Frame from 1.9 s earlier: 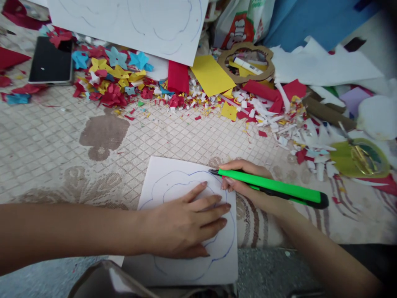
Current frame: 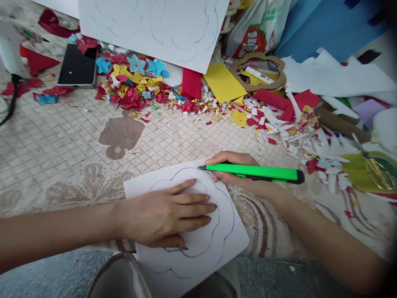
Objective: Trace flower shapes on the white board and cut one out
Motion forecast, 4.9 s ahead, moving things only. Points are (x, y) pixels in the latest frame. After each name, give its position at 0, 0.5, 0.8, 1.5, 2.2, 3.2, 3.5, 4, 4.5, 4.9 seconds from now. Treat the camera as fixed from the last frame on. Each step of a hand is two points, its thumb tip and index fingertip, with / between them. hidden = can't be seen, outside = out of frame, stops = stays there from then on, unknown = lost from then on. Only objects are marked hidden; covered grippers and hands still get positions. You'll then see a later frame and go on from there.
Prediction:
green and black utility knife: (251, 171) (257, 179) (262, 188) (268, 212) (270, 230) (281, 224) (282, 223) (282, 223) (284, 221) (285, 221)
right hand: (215, 175)/(207, 167) (221, 178)/(213, 169) (224, 181)/(218, 173) (228, 194)/(224, 180) (230, 202)/(228, 187) (238, 203)/(232, 191) (238, 204)/(231, 191) (238, 204)/(231, 191) (237, 204)/(229, 192) (240, 205)/(233, 194)

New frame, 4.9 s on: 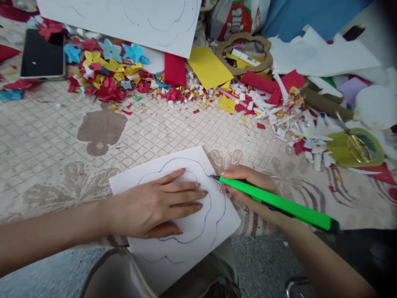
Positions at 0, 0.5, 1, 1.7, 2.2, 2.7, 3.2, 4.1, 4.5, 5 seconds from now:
green and black utility knife: (270, 199) (249, 153) (245, 150) (254, 153) (261, 159) (266, 156) (264, 159) (262, 160) (265, 163) (259, 156)
white board with blue flower outline: (174, 209) (171, 213) (173, 206) (173, 206) (174, 206) (178, 210) (183, 212) (182, 212) (183, 212) (188, 211)
left hand: (181, 230)/(205, 211) (188, 237)/(208, 210) (173, 214)/(196, 201) (175, 211)/(195, 200) (175, 210)/(195, 200) (182, 217)/(198, 201) (187, 220)/(204, 201) (187, 219)/(205, 202) (187, 219)/(204, 202) (192, 228)/(205, 199)
right hand: (229, 190)/(221, 180) (211, 165)/(202, 157) (211, 162)/(200, 158) (217, 165)/(209, 157) (224, 166)/(214, 158) (225, 166)/(215, 158) (224, 164)/(217, 155) (222, 166)/(214, 157) (225, 167)/(215, 157) (221, 164)/(214, 156)

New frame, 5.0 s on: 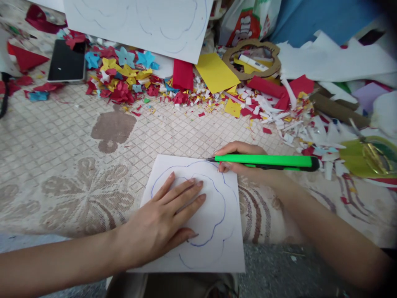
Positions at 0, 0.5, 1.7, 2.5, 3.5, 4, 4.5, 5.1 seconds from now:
green and black utility knife: (263, 161) (263, 159) (263, 160) (264, 162) (276, 180) (278, 191) (282, 203) (282, 212)
white board with blue flower outline: (189, 211) (190, 211) (194, 216) (193, 215) (194, 214) (197, 216) stops
left hand: (193, 229)/(206, 201) (202, 218)/(216, 195) (205, 222)/(216, 194) (198, 221)/(217, 195) (199, 219)/(217, 194) stops
right hand: (224, 167)/(217, 159) (224, 166)/(216, 158) (223, 166)/(215, 159) (225, 166)/(215, 160) (235, 175)/(228, 164) (235, 179)/(228, 168) (238, 186)/(232, 174) (239, 188)/(235, 175)

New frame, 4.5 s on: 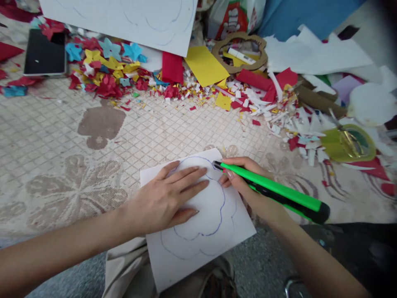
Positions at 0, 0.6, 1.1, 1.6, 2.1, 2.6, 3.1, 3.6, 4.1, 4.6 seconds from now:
green and black utility knife: (269, 186) (269, 195) (273, 187) (289, 195) (277, 179) (278, 180) (279, 179) (277, 178) (278, 176) (241, 141)
right hand: (229, 174)/(224, 164) (230, 177)/(226, 166) (232, 177)/(225, 165) (239, 179)/(233, 164) (237, 176)/(229, 165) (236, 177)/(228, 166) (237, 177)/(229, 166) (237, 177)/(227, 165) (237, 176)/(229, 165) (209, 158)/(200, 152)

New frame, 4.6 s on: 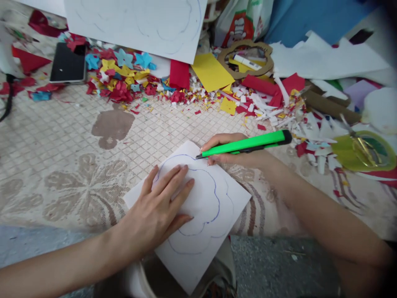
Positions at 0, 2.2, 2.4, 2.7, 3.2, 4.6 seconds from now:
green and black utility knife: (244, 145) (251, 147) (252, 147) (256, 148) (263, 159) (264, 162)
white board with blue flower outline: (189, 205) (186, 202) (186, 202) (186, 202) (187, 203) (196, 207)
left hand: (188, 209)/(194, 185) (187, 215)/(204, 195) (187, 215)/(205, 195) (187, 215)/(204, 195) (189, 217)/(204, 195) (196, 220)/(213, 198)
right hand: (211, 161)/(203, 155) (220, 160)/(210, 158) (222, 161)/(211, 157) (221, 161)/(213, 156) (225, 165)/(216, 155) (225, 168)/(217, 159)

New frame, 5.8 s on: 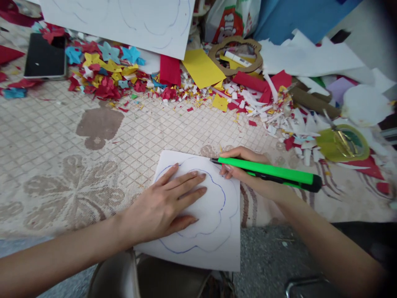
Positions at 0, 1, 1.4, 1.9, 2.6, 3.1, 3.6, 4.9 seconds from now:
green and black utility knife: (265, 170) (272, 196) (273, 203) (274, 204) (286, 198) (286, 195) (282, 185) (256, 147)
right hand: (227, 169)/(221, 159) (234, 182)/(230, 170) (234, 186)/(231, 173) (234, 188)/(233, 175) (243, 189)/(238, 175) (240, 187)/(234, 176) (241, 184)/(232, 174) (226, 166)/(214, 161)

